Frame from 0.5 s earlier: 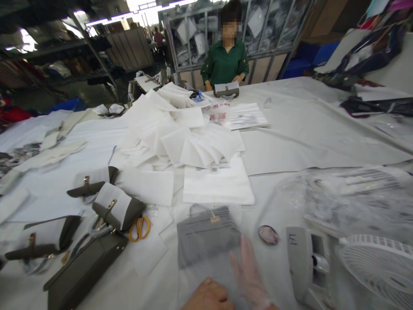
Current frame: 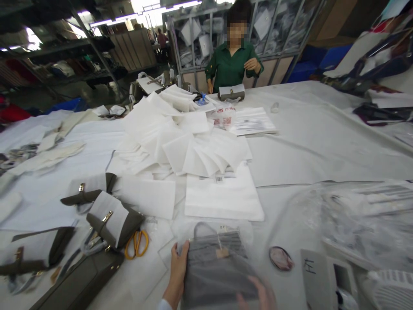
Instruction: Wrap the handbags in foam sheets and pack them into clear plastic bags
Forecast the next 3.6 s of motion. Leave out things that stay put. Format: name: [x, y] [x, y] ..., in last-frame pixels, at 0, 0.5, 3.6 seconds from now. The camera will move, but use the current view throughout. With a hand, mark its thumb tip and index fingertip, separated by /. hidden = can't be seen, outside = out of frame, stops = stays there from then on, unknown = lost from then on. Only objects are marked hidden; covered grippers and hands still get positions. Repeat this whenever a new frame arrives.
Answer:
left hand: [184, 240]/[176, 242] [195, 227]/[192, 234] unknown

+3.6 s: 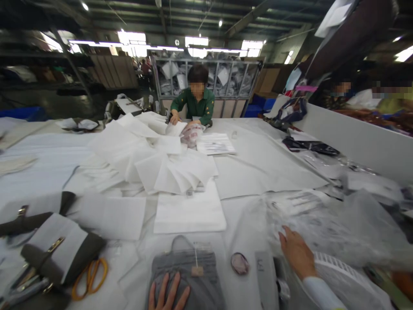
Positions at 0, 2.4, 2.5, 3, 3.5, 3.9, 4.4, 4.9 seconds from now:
olive handbag with hang tag: hidden [180, 295] [180, 295] [179, 280] [184, 287] stops
clear plastic bag: hidden [185, 309] [192, 301] [184, 300] outside [190, 308] [188, 302] [186, 302]
small white wrapped packet: hidden hidden outside [185, 266] [186, 279] [183, 285] [179, 278] [179, 278]

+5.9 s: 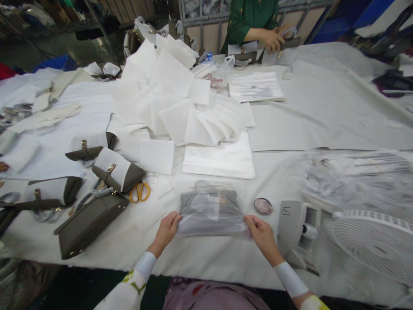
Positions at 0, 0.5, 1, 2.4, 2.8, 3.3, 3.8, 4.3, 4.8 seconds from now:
left hand: [178, 216]/[176, 225] [184, 236]/[187, 230] [216, 244]/[222, 227] [217, 242]/[223, 226] [220, 246]/[222, 226] [221, 245]/[223, 225] [181, 234]/[192, 224] stops
right hand: [247, 217]/[244, 222] [247, 216]/[245, 221] [261, 226]/[256, 228] [279, 260]/[276, 263] [231, 221]/[236, 225] [234, 207]/[237, 198] [256, 247]/[250, 233] [316, 268]/[311, 269] [314, 286]/[306, 289]

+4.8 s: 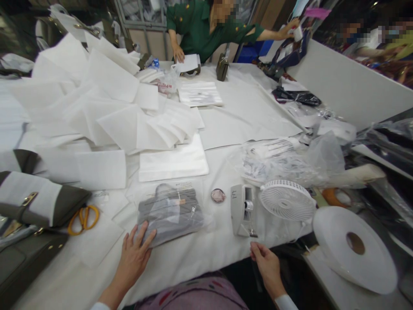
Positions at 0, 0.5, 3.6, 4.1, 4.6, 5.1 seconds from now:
olive handbag with hang tag: [170, 215] [168, 214] hidden hidden [244, 64] [244, 64]
clear plastic bag: [172, 214] [169, 212] hidden hidden [244, 64] [244, 64]
olive handbag with gold clasp: [40, 201] [40, 201] [40, 201] [81, 205] [130, 209] [176, 248]
left hand: [145, 244]/[155, 231] [144, 244]/[156, 228] outside unknown
right hand: [252, 242]/[249, 247] [208, 225]/[210, 228] unknown

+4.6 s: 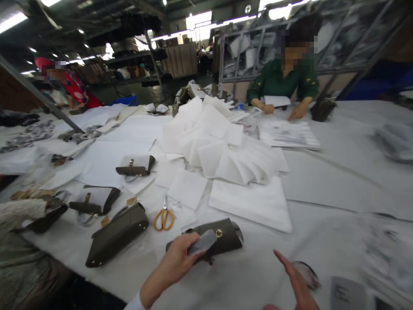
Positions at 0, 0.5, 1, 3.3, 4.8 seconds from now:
olive handbag with gold clasp: [210, 239] outside outside [242, 284] [241, 290]
white foam sheet: hidden hidden hidden [246, 287] [240, 295]
left hand: [206, 251]/[201, 257] outside/[190, 275] outside/[209, 270] [218, 301]/[230, 298] outside/[224, 294]

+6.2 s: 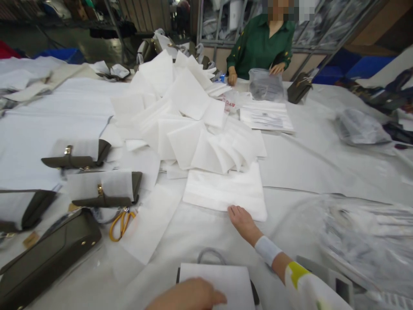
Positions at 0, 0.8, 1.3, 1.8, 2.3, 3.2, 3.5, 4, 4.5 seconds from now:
olive handbag with gold clasp: [216, 287] [217, 277] [217, 277] [217, 277] [217, 277] [217, 277] [217, 277] [216, 281] [217, 288]
white foam sheet: [216, 288] [217, 278] [217, 278] [217, 278] [217, 278] [217, 278] [217, 278] [216, 281] [218, 288]
clear plastic bag with barcode: [225, 191] [224, 189] [223, 193] [220, 200] [218, 203] [217, 245] [214, 254] [209, 260] [210, 261]
left hand: [219, 298]/[224, 285] [222, 200]/[212, 196] [185, 196]/[190, 197] [176, 213]/[174, 213] [181, 231]/[174, 231] [172, 288]/[164, 306] [156, 287]/[162, 293] [171, 293]/[168, 279] [180, 284]/[177, 275]
right hand: [235, 213]/[228, 210] [227, 201]/[232, 205] [257, 209]/[251, 208] [257, 228]/[257, 225] [248, 237]/[251, 224] [257, 293]/[257, 286] [261, 294]/[255, 292] [249, 286]/[245, 273] [252, 286]/[250, 277]

